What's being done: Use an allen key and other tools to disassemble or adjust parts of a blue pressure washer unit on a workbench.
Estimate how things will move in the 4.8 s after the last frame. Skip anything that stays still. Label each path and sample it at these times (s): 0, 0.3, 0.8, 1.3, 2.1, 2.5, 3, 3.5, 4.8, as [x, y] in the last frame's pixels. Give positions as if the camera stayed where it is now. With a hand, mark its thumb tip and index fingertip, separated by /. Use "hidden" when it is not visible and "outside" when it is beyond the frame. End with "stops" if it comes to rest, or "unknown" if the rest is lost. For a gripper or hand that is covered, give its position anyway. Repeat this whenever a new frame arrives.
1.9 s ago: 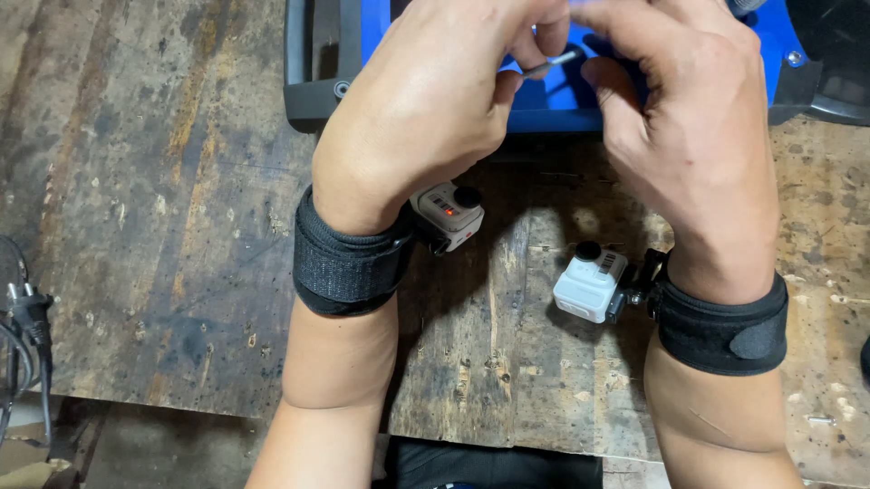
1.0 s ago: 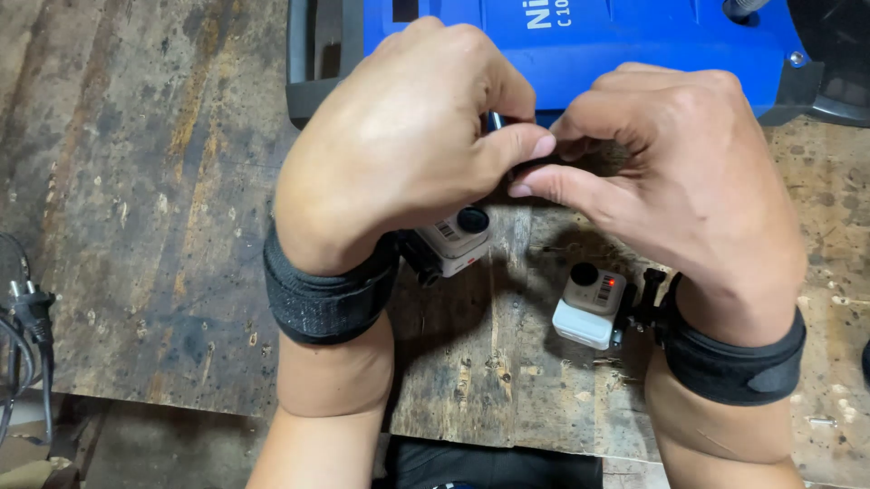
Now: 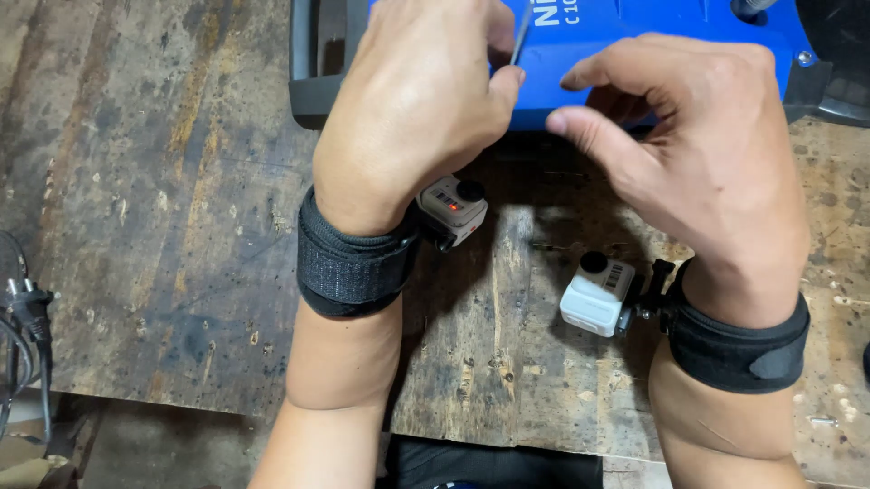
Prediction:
silver allen key: [521, 38] [552, 73] [525, 131] [500, 142] hidden hidden hidden hidden [514, 80]
left hand: [516, 71]/[496, 40] [507, 80]/[509, 76] [475, 77]/[502, 71] [510, 152]/[489, 46] [411, 116]/[406, 32] [321, 107]/[260, 24] [225, 30]/[152, 12] [268, 35]/outside [456, 157]/[486, 45]
right hand: [554, 127]/[584, 87] [618, 91]/[597, 45] [588, 169]/[569, 134] [559, 187]/[521, 146] [575, 159]/[539, 109] [462, 209]/[459, 184] [330, 181]/[301, 166] [349, 202]/[340, 181] [556, 76]/[556, 87]

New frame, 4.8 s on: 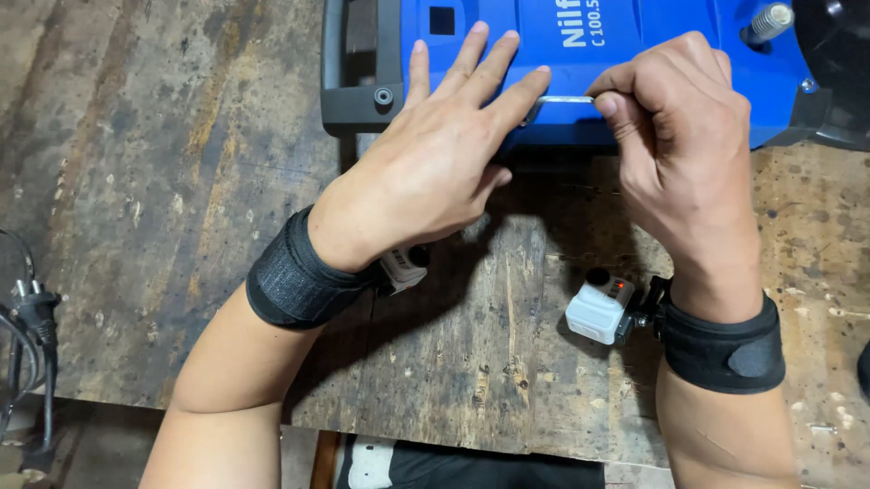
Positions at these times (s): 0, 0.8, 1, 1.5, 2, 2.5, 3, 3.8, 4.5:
silver allen key: [564, 99] [575, 104] [588, 118] [555, 152] [533, 152] [526, 164] [517, 176] [521, 94] [567, 103]
left hand: [496, 171]/[536, 64] [532, 111]/[532, 100] [534, 115]/[535, 109] [533, 122]/[533, 113] [531, 126]/[529, 115] [530, 126]/[528, 112] [525, 150]/[507, 123] [503, 104]/[506, 80] [513, 130]/[550, 124]
right hand: [607, 98]/[607, 108] [621, 122]/[613, 111] [643, 140]/[633, 109] [565, 206]/[572, 153] [553, 175]/[553, 149] [556, 149]/[557, 133] [549, 155]/[551, 146] [586, 171]/[540, 126] [632, 142]/[595, 72]

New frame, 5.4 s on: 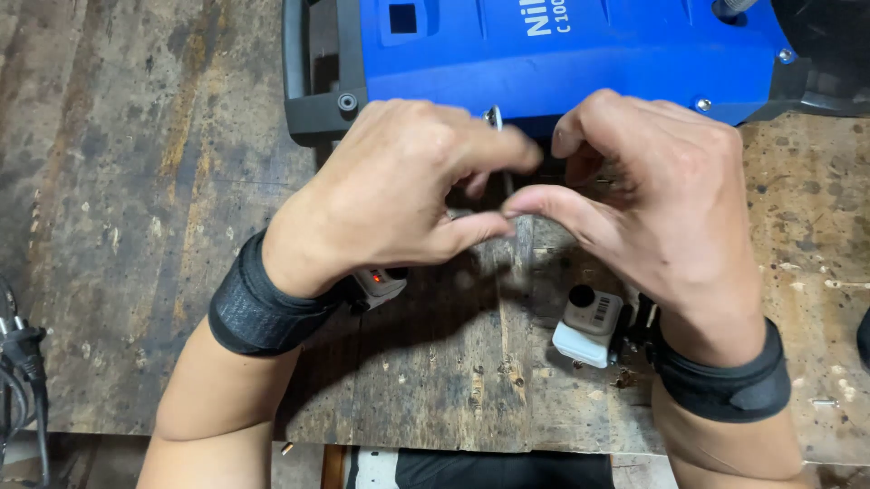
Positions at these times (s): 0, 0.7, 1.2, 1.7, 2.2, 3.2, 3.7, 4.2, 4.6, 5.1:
silver allen key: [503, 149] [466, 84] [478, 56] [547, 51] [538, 116] [496, 183] [463, 121] [464, 94] [466, 95] [474, 86]
left hand: [519, 224]/[526, 162] [421, 80]/[415, 67] [489, 103]/[490, 60] [480, 109]/[525, 71] [482, 118]/[520, 92] [511, 205]/[498, 176] [431, 151]/[443, 86] [417, 97]/[398, 57] [423, 100]/[409, 36] [423, 82]/[404, 49]
right hand: [512, 206]/[569, 159] [526, 165]/[511, 95] [551, 155]/[513, 90] [579, 133]/[557, 77] [600, 137]/[574, 107] [533, 194]/[588, 94] [542, 168]/[585, 103] [542, 158]/[584, 108] [551, 164]/[583, 97] [572, 147]/[593, 78]

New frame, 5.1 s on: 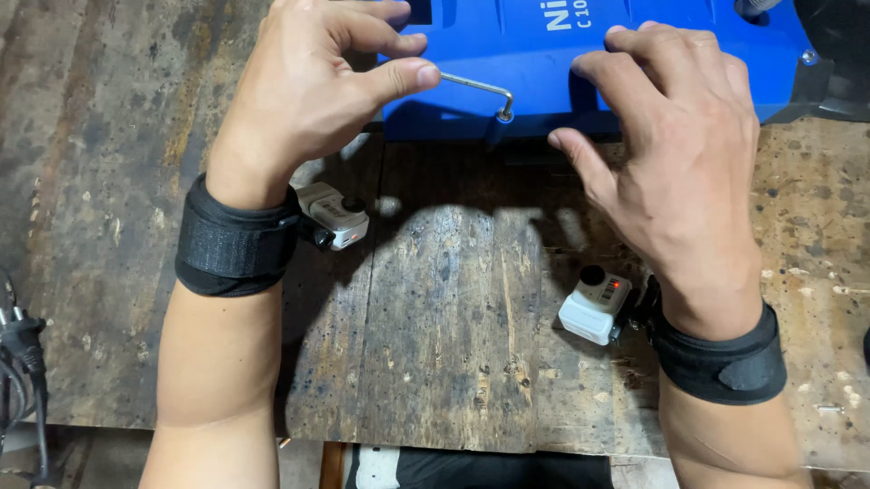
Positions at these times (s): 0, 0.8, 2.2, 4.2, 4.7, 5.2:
silver allen key: [474, 84] [490, 76] hidden [361, 18] [402, 90] [463, 173]
blue Nilfisk pressure washer: [580, 33] [580, 33] [580, 33] [541, 43] [558, 28] [532, 42]
silver socket screw: [506, 115] [509, 120] [564, 131] stops
left hand: [424, 80]/[404, 47] [451, 46]/[399, 35] unknown
right hand: [572, 146]/[593, 76] [575, 138]/[595, 82] [858, 360]/[860, 341] [735, 254]/[734, 230] [708, 128]/[723, 127] [766, 80]/[779, 64]

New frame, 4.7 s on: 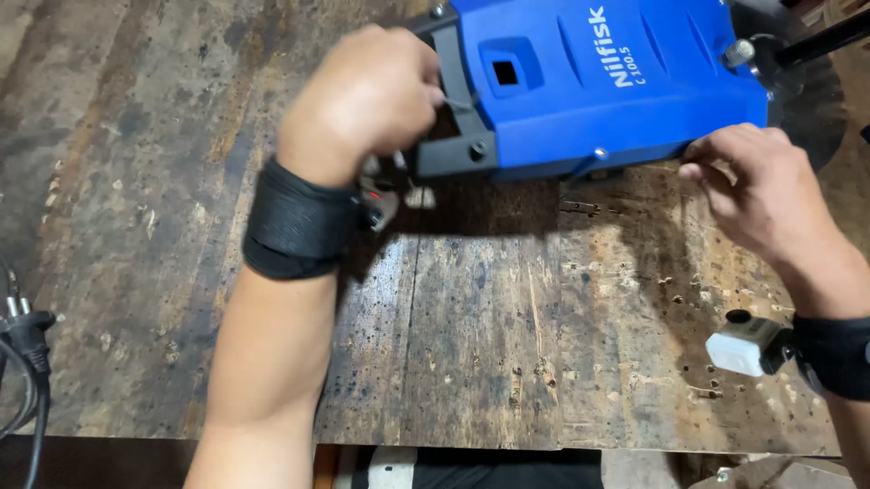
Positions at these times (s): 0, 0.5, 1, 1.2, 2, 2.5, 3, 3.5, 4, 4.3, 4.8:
silver allen key: [459, 105] [527, 178] [504, 152] [505, 148] [571, 151] [607, 163] [601, 155] [564, 168] [557, 173] [555, 175] [549, 177]
left hand: [428, 92]/[433, 90] [484, 168]/[488, 167] [467, 135]/[468, 133] [464, 131]/[466, 128] [548, 146]/[543, 133] [584, 171]/[567, 167] [541, 195]/[554, 155] [516, 192]/[521, 176] [523, 192]/[529, 173] stops
right hand: [687, 170]/[696, 170] [733, 138]/[742, 128] [553, 193]/[546, 169] [543, 192]/[541, 179] [580, 175]/[591, 141] [603, 187]/[611, 144] [618, 152]/[622, 149] [576, 171]/[576, 160] [568, 173]/[567, 170] [572, 177]/[569, 167] [576, 186]/[564, 166]

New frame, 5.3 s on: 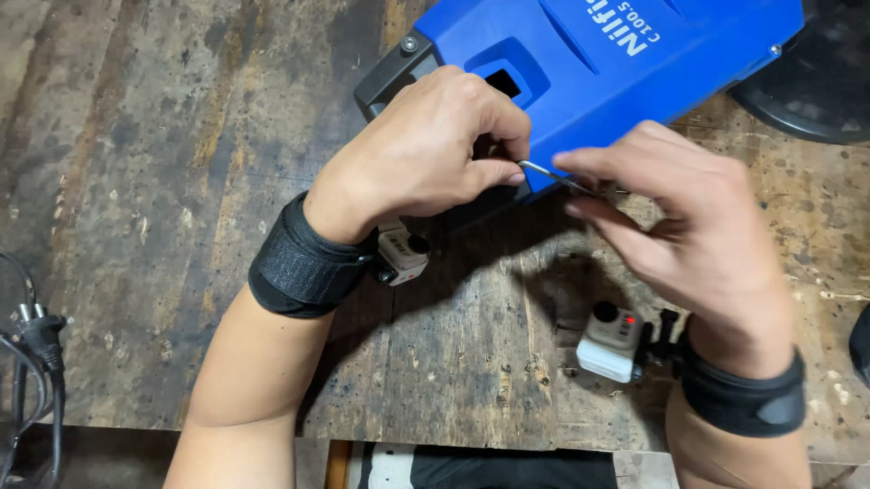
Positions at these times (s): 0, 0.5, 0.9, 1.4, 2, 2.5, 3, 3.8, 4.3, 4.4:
silver allen key: [555, 177] [504, 215] [502, 214] [493, 209] [500, 138] [522, 153] [545, 168] [525, 225] [496, 215] [496, 213]
left hand: [518, 176]/[515, 155] [512, 178]/[520, 155] [511, 171]/[517, 159] [480, 242]/[461, 201] [484, 122]/[501, 114] [520, 160]/[553, 114] [506, 166]/[534, 150] [496, 169]/[523, 160] [499, 251]/[472, 198] [483, 242]/[454, 204]
right hand: [566, 210]/[560, 165] [492, 256]/[507, 184] [519, 196]/[509, 163] [512, 197]/[503, 164] [555, 199]/[502, 145] [567, 200]/[526, 156] [593, 181]/[577, 149] [528, 217]/[510, 183] [512, 215]/[506, 176] [513, 208]/[503, 173]

